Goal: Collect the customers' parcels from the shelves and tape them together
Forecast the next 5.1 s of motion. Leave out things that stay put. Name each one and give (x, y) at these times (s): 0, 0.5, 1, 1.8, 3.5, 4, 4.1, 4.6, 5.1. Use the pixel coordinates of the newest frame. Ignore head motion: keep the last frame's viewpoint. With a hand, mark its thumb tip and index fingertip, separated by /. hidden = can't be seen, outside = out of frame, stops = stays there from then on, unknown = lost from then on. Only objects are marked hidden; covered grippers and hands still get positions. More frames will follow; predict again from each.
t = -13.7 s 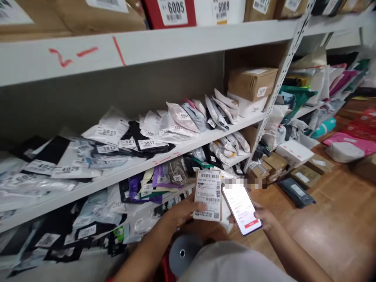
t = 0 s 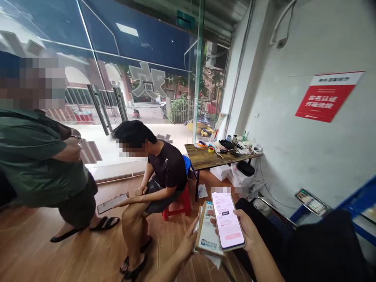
smartphone: (227, 219) (211, 146) (207, 140) (205, 138) hidden hidden hidden hidden hidden
small cardboard box: hidden (204, 157) (202, 146) (200, 144) hidden hidden hidden hidden hidden
flat white mailer with green print: hidden (198, 159) (199, 148) hidden hidden hidden hidden hidden hidden
right hand: (231, 211)/(215, 206) (214, 143)/(211, 144) (208, 138)/(205, 140) (206, 136)/(202, 138) unknown

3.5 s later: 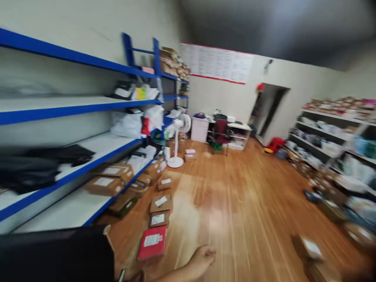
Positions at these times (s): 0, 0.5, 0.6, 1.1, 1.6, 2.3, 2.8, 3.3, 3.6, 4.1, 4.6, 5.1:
smartphone: hidden (211, 166) (203, 153) (190, 129) (176, 117) (162, 107) (160, 111) (158, 110) (157, 111) (151, 102) (146, 97) (141, 92)

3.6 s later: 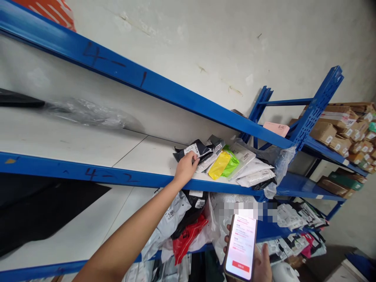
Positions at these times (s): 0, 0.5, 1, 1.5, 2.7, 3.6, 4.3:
smartphone: (241, 245) (238, 206) (231, 186) (225, 166) outside hidden hidden
white plastic mailer labelled 1004: (207, 161) (207, 161) (207, 161) (207, 161) outside hidden hidden
left hand: (198, 160)/(198, 161) (197, 164)/(200, 155) (190, 157)/(193, 156) (193, 157)/(196, 156) outside unknown
right hand: (263, 240)/(235, 229) (253, 205)/(234, 194) unknown

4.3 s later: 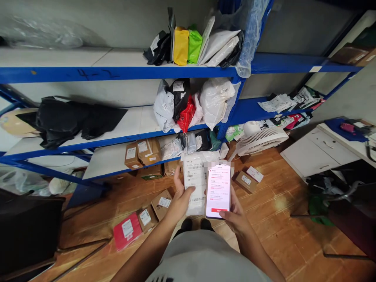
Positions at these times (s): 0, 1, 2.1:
smartphone: (218, 190) (218, 197) (358, 234)
white plastic mailer labelled 1004: (198, 183) (202, 180) outside
left hand: (192, 186)/(184, 169) (198, 182)/(204, 185) (356, 218)/(349, 217)
right hand: (220, 213)/(222, 179) (235, 192)/(216, 187) (370, 237)/(341, 227)

